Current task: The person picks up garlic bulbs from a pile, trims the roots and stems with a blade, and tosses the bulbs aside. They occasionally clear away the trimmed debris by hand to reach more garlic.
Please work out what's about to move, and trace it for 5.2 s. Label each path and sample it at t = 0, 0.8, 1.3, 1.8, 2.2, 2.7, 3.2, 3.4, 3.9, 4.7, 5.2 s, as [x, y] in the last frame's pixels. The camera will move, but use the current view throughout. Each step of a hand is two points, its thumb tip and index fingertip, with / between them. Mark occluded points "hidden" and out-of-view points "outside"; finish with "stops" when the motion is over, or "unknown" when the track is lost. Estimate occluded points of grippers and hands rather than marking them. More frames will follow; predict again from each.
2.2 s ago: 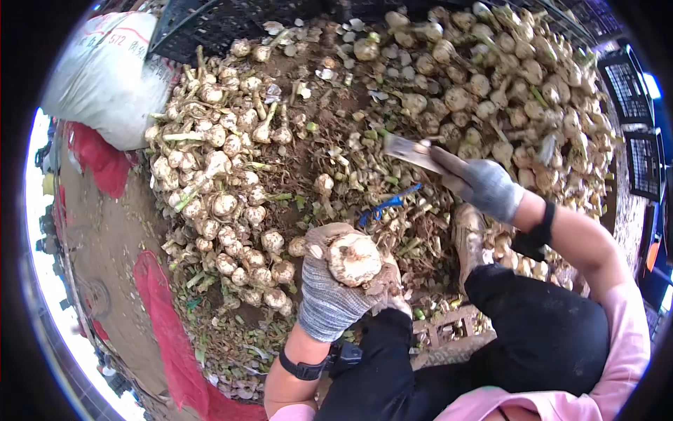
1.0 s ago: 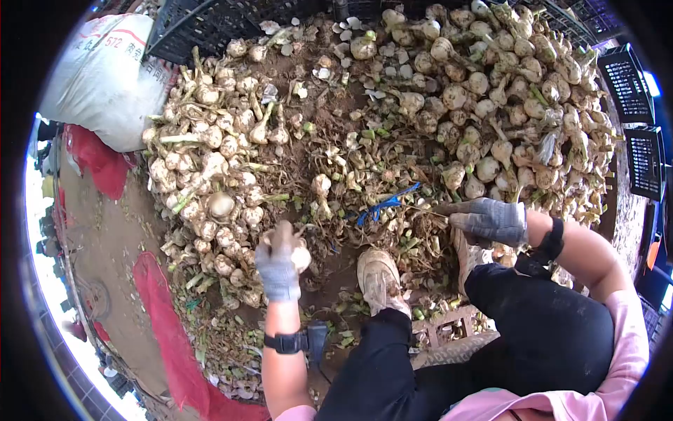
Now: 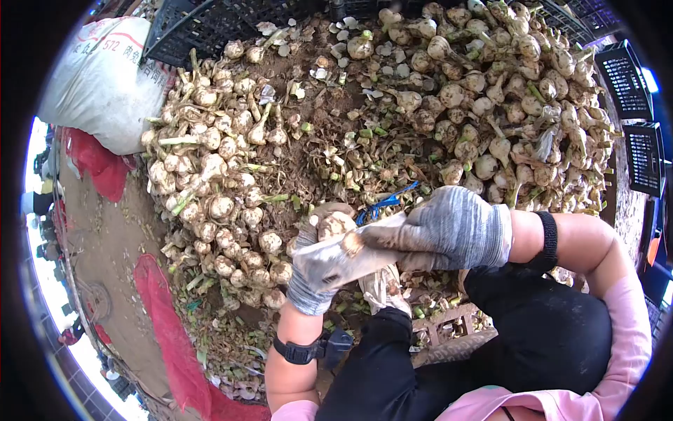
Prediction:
cleaver blade: [345, 256] [385, 207] [405, 205] [394, 212] [383, 206] [330, 285] [357, 280] [380, 181] [379, 224] [408, 208] [345, 272]
garlic bulb: [336, 228] [353, 265] [320, 226] hidden hidden hidden hidden hidden hidden hidden hidden
garlic bulb: [270, 242] [270, 242] [270, 242] [266, 240] [293, 237] [335, 238] [357, 241] [356, 255] [363, 271] hidden hidden
garlic bulb: [299, 247] [299, 247] [299, 247] [299, 247] [299, 247] [299, 247] [299, 247] [299, 247] [299, 247] [312, 246] [343, 234]
left hand: [360, 247]/[350, 206] [386, 274]/[370, 255] [320, 215]/[313, 205] [288, 232]/[258, 232] [301, 240]/[288, 224] [358, 259]/[343, 217] [392, 264]/[368, 219] [392, 268]/[363, 225] [394, 281]/[377, 265] [291, 235]/[299, 236] [388, 267]/[369, 225]
right hand: [407, 268]/[369, 228] [438, 226]/[408, 200] [437, 220]/[427, 209] [426, 224]/[413, 212] [426, 227]/[405, 203] [401, 291]/[353, 255] [414, 277]/[370, 247] [432, 236]/[403, 202] [437, 239]/[404, 215] [438, 224]/[425, 210] [408, 279]/[367, 246]

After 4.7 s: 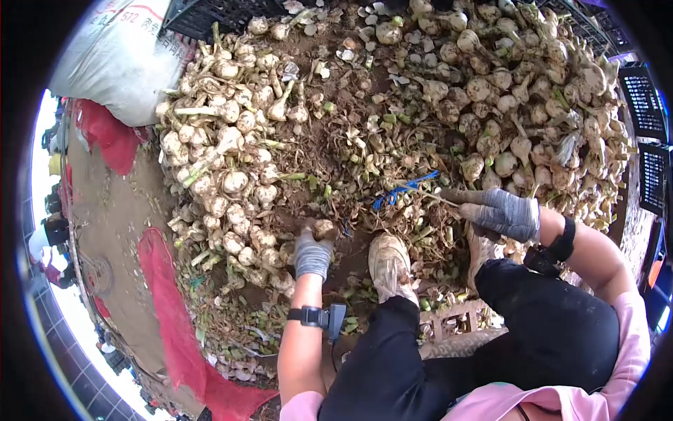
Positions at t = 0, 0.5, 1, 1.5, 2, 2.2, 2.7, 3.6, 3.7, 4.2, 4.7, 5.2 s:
cleaver blade: [431, 196] [367, 254] [440, 144] [448, 174] [435, 197] [421, 200] [411, 194] [362, 268] [373, 255] [408, 202] [434, 188] [449, 170]
garlic bulb: [324, 228] [363, 216] [381, 234] [343, 255] hidden hidden hidden hidden hidden hidden hidden hidden
garlic bulb: hidden hidden hidden hidden hidden hidden [260, 240] [358, 226] [359, 224] [363, 256] [445, 132] [487, 128]
garlic bulb: hidden hidden hidden hidden hidden hidden hidden [360, 168] [360, 168] [360, 168] [325, 169] [311, 169]
left hand: [304, 216]/[312, 217] [407, 253]/[392, 209] [409, 259]/[391, 216] [381, 259]/[366, 248] [242, 234]/[221, 229] [247, 244]/[228, 244] [264, 232]/[254, 230] [425, 261]/[379, 189] [415, 255]/[372, 197] [402, 274]/[381, 257] [369, 201]/[370, 167] [318, 178]/[311, 161]
right hand: [462, 213]/[447, 199] [430, 266]/[393, 229] [469, 182]/[457, 147] [478, 199]/[462, 175] [460, 212]/[446, 196] [451, 215]/[438, 200] [450, 213]/[434, 193] [428, 270]/[385, 235] [434, 241]/[398, 209] [463, 224]/[429, 191] [460, 203]/[445, 189] [466, 184]/[455, 172]

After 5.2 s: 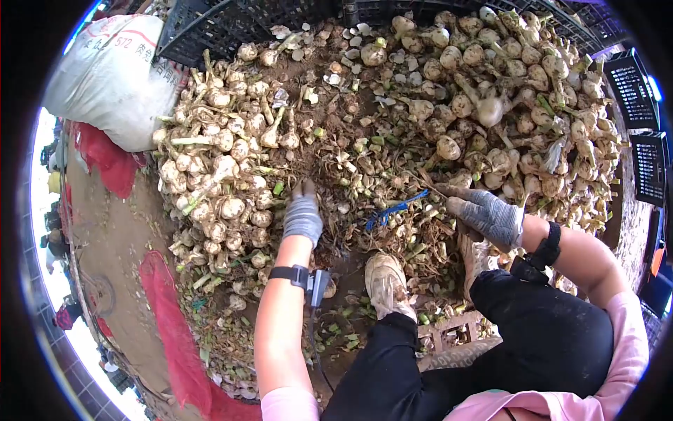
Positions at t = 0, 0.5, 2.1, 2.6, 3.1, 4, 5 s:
cleaver blade: [435, 191] [363, 259] [456, 171] [453, 170] [440, 178] [427, 187] [307, 299]
garlic bulb: [305, 194] [343, 230] [528, 74] [498, 63] [498, 63] [498, 63] hidden
left hand: [312, 202]/[304, 186] [367, 245]/[341, 205] [432, 97]/[417, 79] [391, 209]/[390, 177] [256, 53]/[247, 54] [298, 181]/[288, 160] [348, 300]/[343, 252]
right hand: [452, 203]/[442, 191] [419, 270]/[387, 233] [480, 190]/[470, 194] [481, 183]/[470, 185] [471, 182]/[457, 183] [455, 195]/[442, 192] [374, 305]/[328, 280]

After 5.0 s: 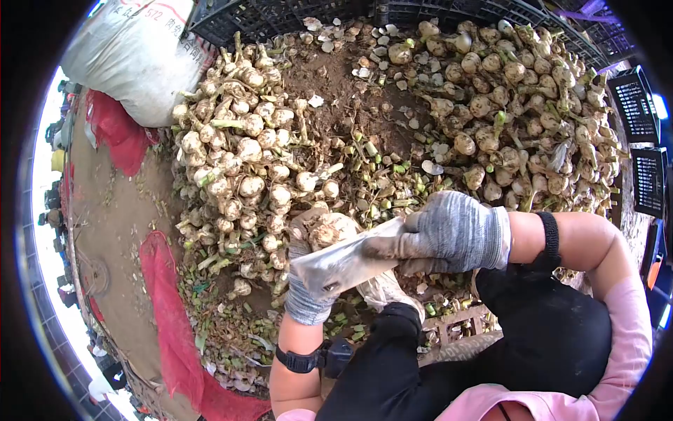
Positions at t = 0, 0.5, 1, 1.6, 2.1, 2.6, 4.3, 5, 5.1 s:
cleaver blade: [343, 262] [345, 279] [413, 182] [442, 204] [411, 195] [350, 254] [428, 194] [368, 254] [365, 260]
garlic bulb: [332, 232] [352, 240] [366, 268] [419, 198] hidden hidden hidden hidden hidden
garlic bulb: [280, 196] [280, 196] [280, 196] [280, 196] [276, 190] [347, 218] hidden hidden hidden
garlic bulb: hidden [320, 209] [320, 209] [320, 209] [320, 209] hidden [318, 210] [363, 222] [367, 225]
left hand: [376, 272]/[370, 227] [394, 269]/[385, 234] [399, 286]/[386, 262] [401, 218]/[368, 169] [287, 179]/[262, 180] [391, 253]/[376, 215] [321, 207]/[318, 200] [353, 207]/[385, 201] [365, 209]/[394, 203]
right hand: [409, 270]/[367, 241] [413, 270]/[359, 258] [455, 204]/[431, 176] [451, 212]/[440, 198] [445, 210]/[432, 196] [417, 267]/[377, 228] [459, 211]/[448, 195] [426, 261]/[393, 225] [425, 269]/[387, 233]

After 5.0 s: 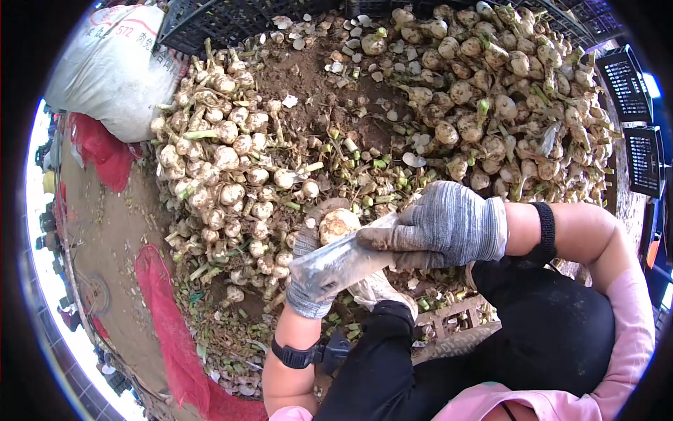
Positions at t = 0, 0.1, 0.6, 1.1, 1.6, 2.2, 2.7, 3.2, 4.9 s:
cleaver blade: [341, 262] [337, 269] [358, 277] [366, 222] [364, 226] [363, 230] [350, 271] [379, 205] [330, 272]
garlic bulb: [339, 226] [342, 229] [360, 241] [360, 263] [432, 207] hidden hidden hidden hidden
small garlic bulb: [310, 189] [310, 189] [310, 189] [310, 189] [316, 200] [324, 215] [353, 234] [351, 260] hidden
garlic bulb: [284, 179] [284, 179] [284, 179] [284, 179] [284, 179] [284, 179] [284, 179] [284, 179] [332, 238]
left hand: [324, 213]/[358, 203] [334, 215]/[367, 206] [398, 263]/[391, 242] [388, 269]/[372, 261] [354, 210]/[320, 167] [338, 215]/[335, 202] [388, 259]/[389, 228] [387, 261]/[367, 241] [387, 258]/[364, 229]
right hand: [403, 265]/[364, 231] [403, 274]/[358, 240] [420, 264]/[376, 239] [430, 239]/[396, 211] [434, 212]/[421, 200] [417, 244]/[387, 212] [412, 268]/[369, 240] [436, 225]/[407, 202] [398, 275]/[351, 243]

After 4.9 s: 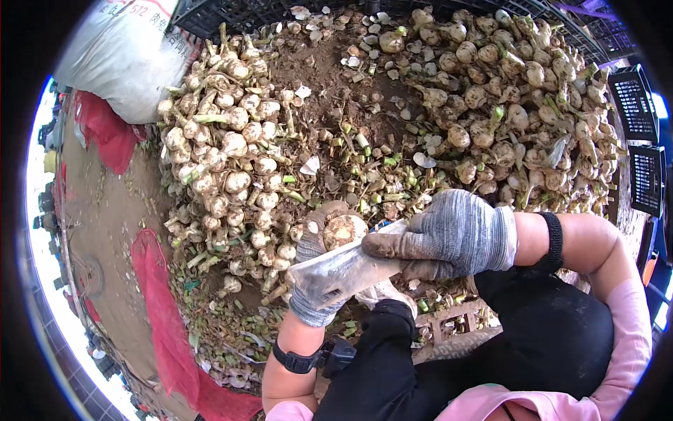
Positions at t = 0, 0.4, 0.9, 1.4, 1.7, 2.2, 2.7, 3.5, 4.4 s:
cleaver blade: [343, 267] [401, 165] [386, 222] [404, 207] [400, 203] [401, 200] [399, 207] [412, 203] [347, 272]
garlic bulb: [345, 233] [354, 253] [367, 283] hidden hidden hidden hidden hidden hidden
large garlic bulb: hidden hidden hidden hidden hidden hidden [281, 251] [297, 252] [339, 236]
left hand: [398, 256]/[377, 225] [384, 260]/[366, 232] [394, 286]/[379, 284] [307, 227]/[286, 210] [226, 296]/[216, 294] [243, 290]/[232, 292] [277, 269]/[258, 254] [306, 265]/[285, 245] [394, 271]/[371, 221]
right hand: [411, 273]/[367, 238] [436, 202]/[416, 171] [446, 226]/[423, 207] [437, 222]/[428, 209] [432, 218]/[427, 206] [429, 213]/[424, 203] [429, 222]/[420, 208] [445, 218]/[432, 204] [415, 280]/[367, 250]

